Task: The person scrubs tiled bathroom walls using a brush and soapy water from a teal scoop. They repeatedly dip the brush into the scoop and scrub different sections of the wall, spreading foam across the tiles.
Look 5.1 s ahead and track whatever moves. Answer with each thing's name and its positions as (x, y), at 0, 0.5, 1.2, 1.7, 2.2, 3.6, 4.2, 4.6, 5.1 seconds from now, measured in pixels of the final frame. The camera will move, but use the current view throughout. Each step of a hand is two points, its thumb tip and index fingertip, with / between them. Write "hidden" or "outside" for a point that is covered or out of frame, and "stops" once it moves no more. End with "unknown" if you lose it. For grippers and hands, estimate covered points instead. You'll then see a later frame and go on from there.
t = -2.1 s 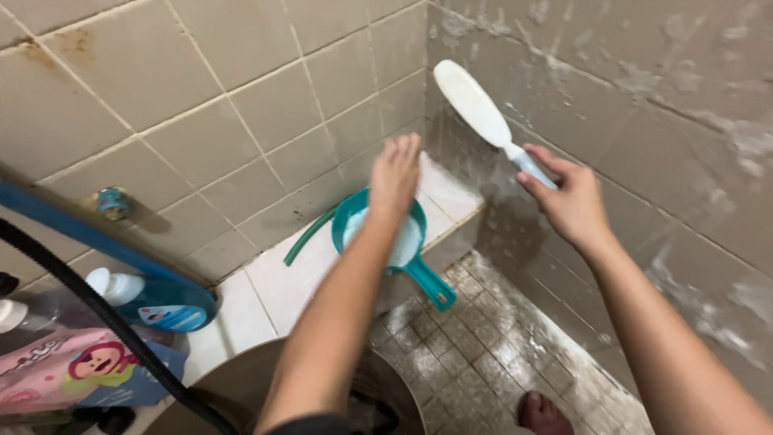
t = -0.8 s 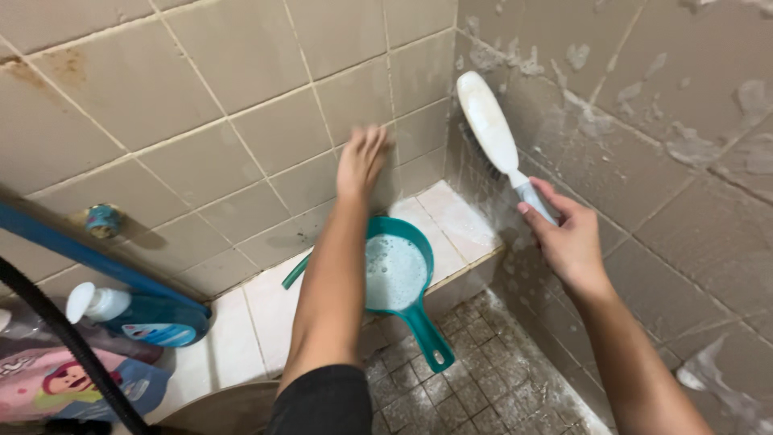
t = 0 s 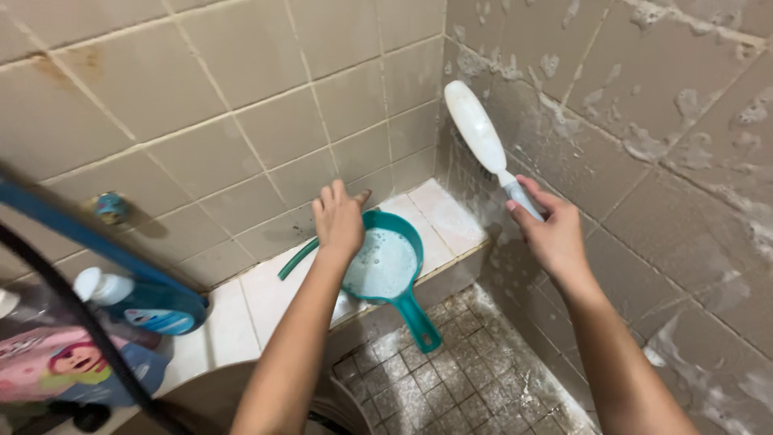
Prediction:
white scrub brush with grey handle: (488, 150) (478, 160) (493, 199) (524, 172) (497, 178) (489, 183) (485, 134) (467, 146) (446, 212)
left hand: (355, 211)/(368, 192) (390, 225)/(398, 203) (413, 230)/(400, 235) (432, 243)/(422, 241) (432, 242)/(421, 239) (430, 239)/(418, 237) (424, 236)/(412, 238) (423, 234)/(412, 237) (422, 232)/(410, 229)
right hand: (509, 204)/(516, 180) (500, 218)/(506, 192) (516, 248)/(510, 234) (535, 248)/(531, 227) (508, 246)/(512, 243) (506, 234)/(506, 216) (498, 195)/(496, 175) (484, 197)/(485, 179) (460, 245)/(461, 225)

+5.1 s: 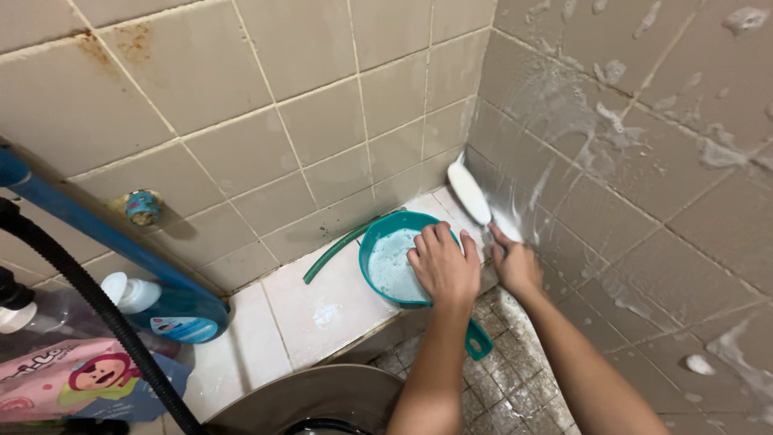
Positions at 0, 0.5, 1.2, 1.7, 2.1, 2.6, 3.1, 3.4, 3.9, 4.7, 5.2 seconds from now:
white scrub brush with grey handle: (477, 208) (520, 167) (510, 188) (480, 199) (468, 209) (513, 243) (471, 209) (490, 220) (486, 219) (460, 177) (465, 149)
left hand: (463, 232)/(448, 228) (462, 230)/(449, 229) (461, 228)/(447, 226) (463, 226)/(449, 225) (463, 224)/(449, 222) (470, 226)/(454, 225) (470, 226)/(454, 229) (469, 228)/(451, 229) (468, 228)/(450, 229) (462, 225)/(437, 211) (458, 226)/(435, 209)
right hand: (492, 244)/(493, 223) (541, 215)/(545, 192) (529, 234)/(527, 219) (495, 233)/(490, 217) (478, 247)/(477, 228) (530, 289)/(525, 265) (479, 238)/(476, 224) (509, 260)/(503, 238) (500, 257)/(496, 235) (479, 221)/(475, 201) (486, 206)/(480, 184)

